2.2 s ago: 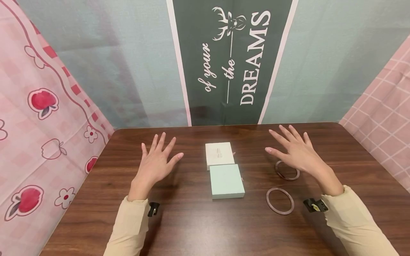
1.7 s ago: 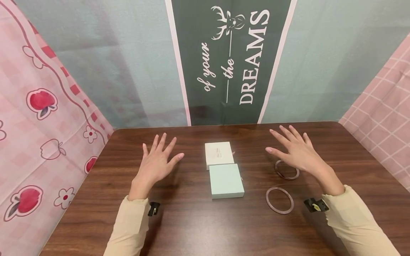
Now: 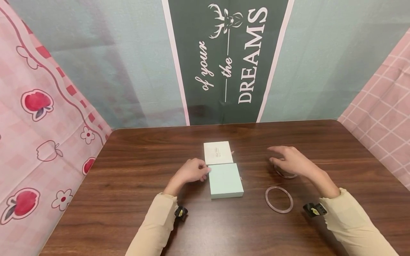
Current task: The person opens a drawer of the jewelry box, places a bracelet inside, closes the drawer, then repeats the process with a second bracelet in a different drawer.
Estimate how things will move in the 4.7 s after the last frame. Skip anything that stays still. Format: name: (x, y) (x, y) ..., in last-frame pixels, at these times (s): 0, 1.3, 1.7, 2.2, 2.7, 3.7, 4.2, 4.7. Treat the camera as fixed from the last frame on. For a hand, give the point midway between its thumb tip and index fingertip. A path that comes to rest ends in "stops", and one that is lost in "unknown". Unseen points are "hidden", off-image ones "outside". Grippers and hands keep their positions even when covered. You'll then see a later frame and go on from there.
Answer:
right hand: (275, 155) (267, 160) (266, 160) (262, 163) (252, 171) (246, 178) stops

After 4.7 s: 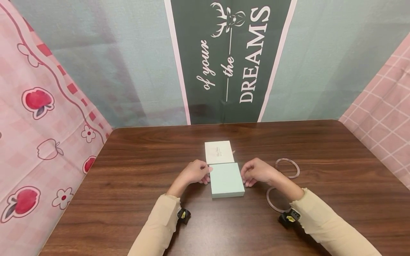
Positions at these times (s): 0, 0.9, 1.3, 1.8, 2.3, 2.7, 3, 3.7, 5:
mint jewelry box drawer with black lining: hidden (242, 178) (244, 179) (245, 178) (246, 178) (247, 178) (249, 178) (250, 178) (253, 177)
right hand: (248, 180) (251, 179) (253, 179) (256, 178) (257, 178) (260, 178) (262, 178) (266, 178) (271, 177)

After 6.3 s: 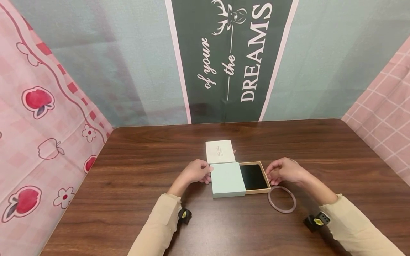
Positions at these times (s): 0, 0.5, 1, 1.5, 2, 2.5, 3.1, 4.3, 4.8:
right hand: (273, 178) (276, 179) (278, 178) (278, 176) (285, 177) (291, 182) (292, 186) (293, 193) (296, 193)

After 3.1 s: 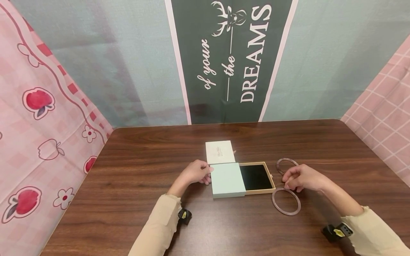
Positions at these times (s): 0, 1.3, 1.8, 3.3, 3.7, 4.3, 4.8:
pale pink bangle bracelet: (286, 202) (286, 201) (287, 200) (291, 187) (283, 179) (272, 174) (266, 176)
right hand: (291, 187) (293, 193) (296, 193) (305, 177) (297, 170) (285, 166) (279, 168)

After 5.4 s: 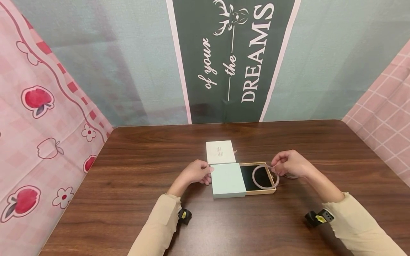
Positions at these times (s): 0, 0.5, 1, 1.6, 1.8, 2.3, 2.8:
pale pink bangle bracelet: (265, 177) (264, 178) (262, 177) (257, 178) (256, 178) (252, 180) (252, 180)
right hand: (279, 169) (278, 171) (274, 170) (270, 170) (269, 170) (270, 170) (272, 168)

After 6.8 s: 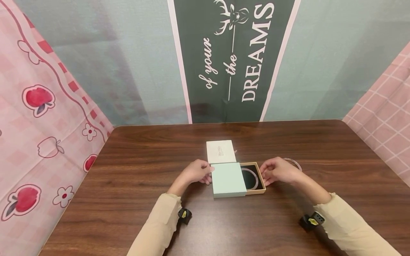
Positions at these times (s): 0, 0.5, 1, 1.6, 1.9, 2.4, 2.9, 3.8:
right hand: (267, 177) (264, 178) (261, 178) (259, 178) (257, 178) (254, 178) (250, 179) (249, 180)

